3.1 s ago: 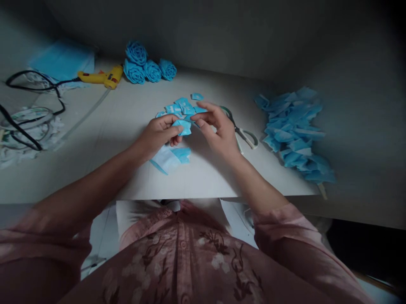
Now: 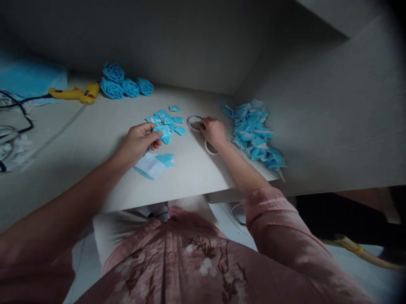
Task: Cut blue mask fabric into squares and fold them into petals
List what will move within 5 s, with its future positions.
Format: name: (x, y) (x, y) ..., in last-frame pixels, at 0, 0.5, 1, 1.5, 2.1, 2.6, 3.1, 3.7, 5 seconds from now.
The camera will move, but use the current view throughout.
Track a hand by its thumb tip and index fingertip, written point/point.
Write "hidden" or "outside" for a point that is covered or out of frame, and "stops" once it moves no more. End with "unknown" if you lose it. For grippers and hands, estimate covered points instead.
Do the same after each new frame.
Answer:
folded blue mask fabric petal: (164, 133) (164, 133) (164, 134) (169, 139) (170, 142) (168, 140) (166, 140) (167, 143) (169, 131)
left hand: (164, 133)/(160, 136) (165, 134)/(159, 137) (165, 136)/(161, 139) (169, 142)/(164, 145) (169, 144)/(166, 146) (169, 143)/(165, 144) (169, 141)/(164, 142) (169, 148)/(164, 149) (170, 143)/(161, 144)
right hand: (202, 126)/(200, 126) (205, 123)/(202, 124) (206, 121)/(205, 124) (190, 125)/(188, 128) (177, 136)/(173, 138) (174, 140)/(170, 144) (174, 143)/(167, 142) (168, 145)/(164, 132) (170, 135)/(167, 121)

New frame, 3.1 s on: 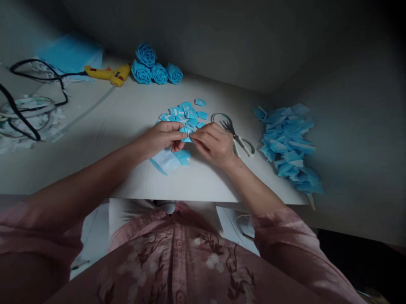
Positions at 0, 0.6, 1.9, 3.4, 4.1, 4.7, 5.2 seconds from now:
folded blue mask fabric petal: (187, 136) (187, 139) (191, 127) (187, 130) (190, 128) (190, 132) (191, 133)
right hand: (194, 140)/(187, 139) (188, 142)/(186, 127) (193, 132)/(191, 115) (237, 117)/(233, 113) (228, 121)/(224, 121) (210, 129)/(205, 133) (202, 134)/(200, 142)

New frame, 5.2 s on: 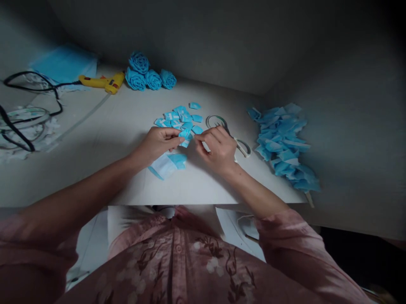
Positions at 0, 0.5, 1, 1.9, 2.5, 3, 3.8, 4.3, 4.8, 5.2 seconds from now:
folded blue mask fabric petal: (185, 137) (186, 137) (186, 138) (186, 138) (186, 139) (185, 141) (184, 144) (184, 142) (186, 141) (184, 145)
left hand: (187, 141)/(183, 142) (187, 142)/(182, 143) (187, 142)/(183, 144) (187, 141)/(181, 144) (189, 145)/(184, 147) (187, 143)/(181, 149) (186, 140)/(181, 146) (187, 142)/(182, 145) (189, 146)/(181, 147) (185, 141)/(177, 150)
right hand: (197, 138)/(195, 145) (198, 137)/(196, 144) (200, 136)/(198, 144) (199, 137)/(198, 145) (195, 139)/(194, 145) (192, 142)/(189, 140) (190, 142)/(187, 141) (191, 142)/(186, 138) (192, 141)/(191, 143) (192, 141)/(191, 146)

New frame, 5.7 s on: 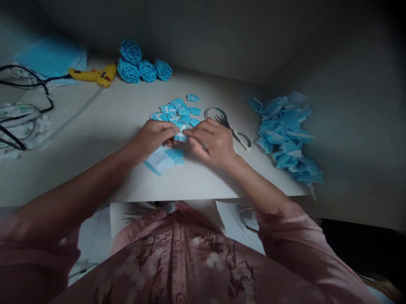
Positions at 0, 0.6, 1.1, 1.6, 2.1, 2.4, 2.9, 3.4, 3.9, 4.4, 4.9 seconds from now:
folded blue mask fabric petal: (180, 135) (185, 138) (184, 136) (187, 135) (188, 134) (189, 130) (187, 130) (185, 128) (188, 126) (201, 119) (185, 124)
left hand: (181, 130)/(175, 141) (186, 134)/(181, 141) (184, 139)/(177, 140) (188, 138)/(179, 139) (185, 137)/(178, 139) (186, 135)/(180, 142) (184, 140)/(178, 141) (182, 138)/(176, 140) (177, 131)/(175, 130) (159, 99)/(158, 109) (153, 99)/(157, 108)
right hand: (191, 136)/(185, 133) (187, 136)/(183, 120) (189, 134)/(184, 118) (190, 132)/(185, 119) (195, 125)/(187, 113) (186, 136)/(183, 116) (185, 137)/(181, 117) (190, 131)/(189, 133) (193, 127)/(196, 133) (204, 119)/(209, 123) (190, 128)/(190, 129)

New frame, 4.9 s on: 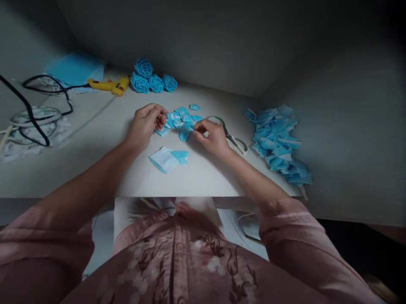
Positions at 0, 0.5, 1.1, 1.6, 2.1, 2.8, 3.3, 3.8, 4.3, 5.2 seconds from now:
white-handled scissors: (230, 139) (230, 139) (233, 143) (252, 155) (250, 168) (253, 168) (253, 168) (251, 167) (250, 142) (214, 123)
thin roll of white tape: (215, 123) (215, 123) (215, 123) (215, 123) (215, 123) (197, 149) (188, 116) (189, 122) (184, 114) (177, 115)
left hand: (163, 107)/(165, 114) (163, 111)/(166, 115) (164, 109)/(165, 116) (162, 110)/(167, 115) (163, 109)/(168, 116) (191, 145)/(200, 137) (183, 126)/(178, 131) (184, 121)/(183, 131) (182, 121)/(186, 121) (166, 103)/(172, 118)
right hand: (193, 132)/(192, 133) (207, 141)/(194, 131) (233, 150)/(234, 136) (250, 161)/(255, 145) (243, 158)/(242, 148) (201, 155)/(202, 156) (254, 168)/(254, 159) (248, 174)/(252, 167) (239, 155)/(247, 139) (227, 127)/(196, 135)

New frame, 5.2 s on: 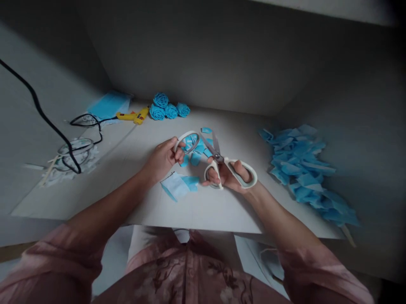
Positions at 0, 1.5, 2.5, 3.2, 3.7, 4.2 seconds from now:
white-handled scissors: (221, 162) (215, 168) (215, 172) (211, 175) stops
thin roll of white tape: (188, 144) (197, 152) (196, 154) (189, 149) stops
left hand: (178, 133)/(183, 146) (195, 159)/(199, 164) (194, 158)/(189, 168) (187, 147)/(184, 156) (180, 131)/(182, 157) (187, 141)/(189, 155)
right hand: (238, 160)/(206, 164) (226, 164)/(199, 175) (216, 175)/(196, 172) (221, 183)/(195, 176) (223, 169)/(193, 183) (220, 169)/(192, 183)

